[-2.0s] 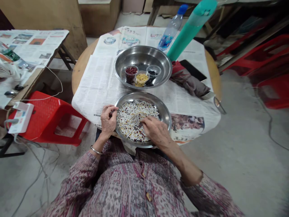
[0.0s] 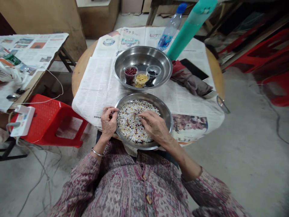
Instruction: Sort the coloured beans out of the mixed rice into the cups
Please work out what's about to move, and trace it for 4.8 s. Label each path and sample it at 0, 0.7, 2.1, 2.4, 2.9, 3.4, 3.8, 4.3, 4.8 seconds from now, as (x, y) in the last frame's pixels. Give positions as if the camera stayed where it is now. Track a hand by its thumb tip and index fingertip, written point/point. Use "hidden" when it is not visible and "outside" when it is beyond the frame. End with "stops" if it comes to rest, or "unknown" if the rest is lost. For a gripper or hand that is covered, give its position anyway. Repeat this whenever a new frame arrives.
right hand: (142, 119)/(137, 117) (145, 125)/(141, 125) (138, 123)/(134, 122) (138, 122)/(135, 123) (145, 121)/(141, 122) (143, 122)/(139, 122) (141, 122)/(138, 123) (136, 122)/(136, 122) (140, 120)/(139, 120)

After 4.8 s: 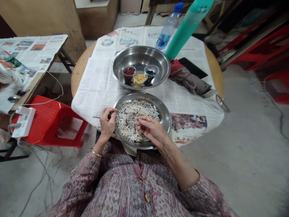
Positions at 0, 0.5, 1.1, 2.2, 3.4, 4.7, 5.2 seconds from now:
left hand: (114, 112)/(117, 112) (114, 112)/(117, 112) (114, 112)/(117, 112) (114, 112)/(117, 111) (123, 114)/(127, 112) (136, 124)/(139, 125) (136, 124)/(138, 124)
right hand: (138, 120)/(137, 120) (138, 120)/(137, 119) (138, 120)/(138, 119) (144, 119)/(144, 117) (147, 122)/(144, 121) (143, 124)/(140, 123) (141, 124)/(138, 123)

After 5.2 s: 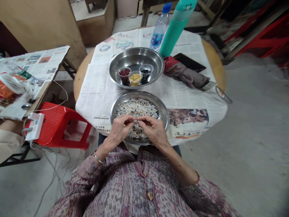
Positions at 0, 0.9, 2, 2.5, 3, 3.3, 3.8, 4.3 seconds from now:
small bean: (136, 121) (136, 120) hidden hidden (137, 120) (137, 121) (138, 121) (133, 99)
left hand: (134, 122)/(135, 121) (134, 122)/(136, 122) (134, 121)/(136, 120) (134, 120)/(134, 118) (136, 122)/(137, 119) (136, 122)/(138, 119) (135, 121)/(138, 122) (133, 100)/(135, 101)
right hand: (138, 121)/(135, 121) (138, 121)/(136, 121) (139, 118)/(138, 118) (137, 119)/(137, 119) (137, 120)/(138, 116) stops

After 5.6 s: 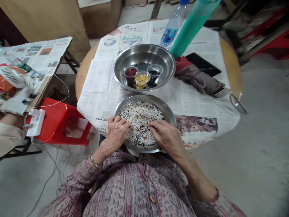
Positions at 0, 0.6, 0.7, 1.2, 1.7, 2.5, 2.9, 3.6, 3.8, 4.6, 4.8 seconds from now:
yellow bean: hidden hidden hidden hidden hidden (142, 126) (144, 78) hidden hidden hidden hidden
left hand: (129, 126)/(130, 128) (133, 125)/(132, 127) (132, 125)/(132, 126) (129, 128)/(129, 126) (132, 128)/(131, 129) (133, 128)/(134, 129) (132, 128)/(134, 128) (133, 123)/(133, 125) (130, 92)/(133, 92) (133, 136)/(136, 134) (143, 142)/(148, 141)
right hand: (151, 126)/(147, 127) (144, 127)/(141, 128) (142, 125)/(139, 126) (138, 123)/(134, 123) (145, 128)/(143, 128) (145, 127)/(141, 127) (146, 82)/(142, 78) (157, 133)/(154, 129) (158, 133)/(154, 130) (161, 134)/(155, 132) (162, 133)/(155, 132)

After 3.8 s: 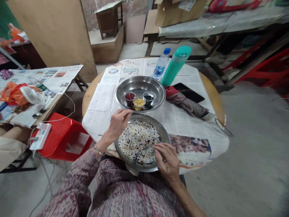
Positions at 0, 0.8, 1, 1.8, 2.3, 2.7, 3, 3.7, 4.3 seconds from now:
left hand: (130, 114)/(133, 113) (133, 153)/(136, 152) (142, 160)/(147, 159) (149, 142)/(155, 143) (143, 142)/(145, 142) (139, 145)/(139, 141) (137, 146)/(140, 145) (130, 148)/(131, 147) (130, 151)/(130, 148)
right hand: (156, 151)/(153, 148) (160, 153)/(154, 151) (160, 152)/(154, 151) (160, 151)/(154, 150) (161, 151)/(154, 151) (161, 152)/(155, 152) (160, 152)/(154, 152) (144, 144)/(141, 143) (141, 141)/(137, 140)

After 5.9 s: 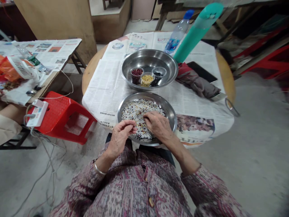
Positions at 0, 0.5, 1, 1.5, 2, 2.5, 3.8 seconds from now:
left hand: (134, 125)/(135, 124) (136, 119)/(142, 117) (137, 127)/(140, 122) (137, 127)/(140, 121) (135, 122)/(140, 118) (129, 122)/(131, 118) (137, 123)/(143, 119)
right hand: (146, 118)/(142, 118) (145, 119)/(141, 119) (140, 114)/(137, 112) (147, 116)/(143, 115) (146, 120)/(141, 117) (144, 125)/(141, 124) (152, 120)/(148, 119)

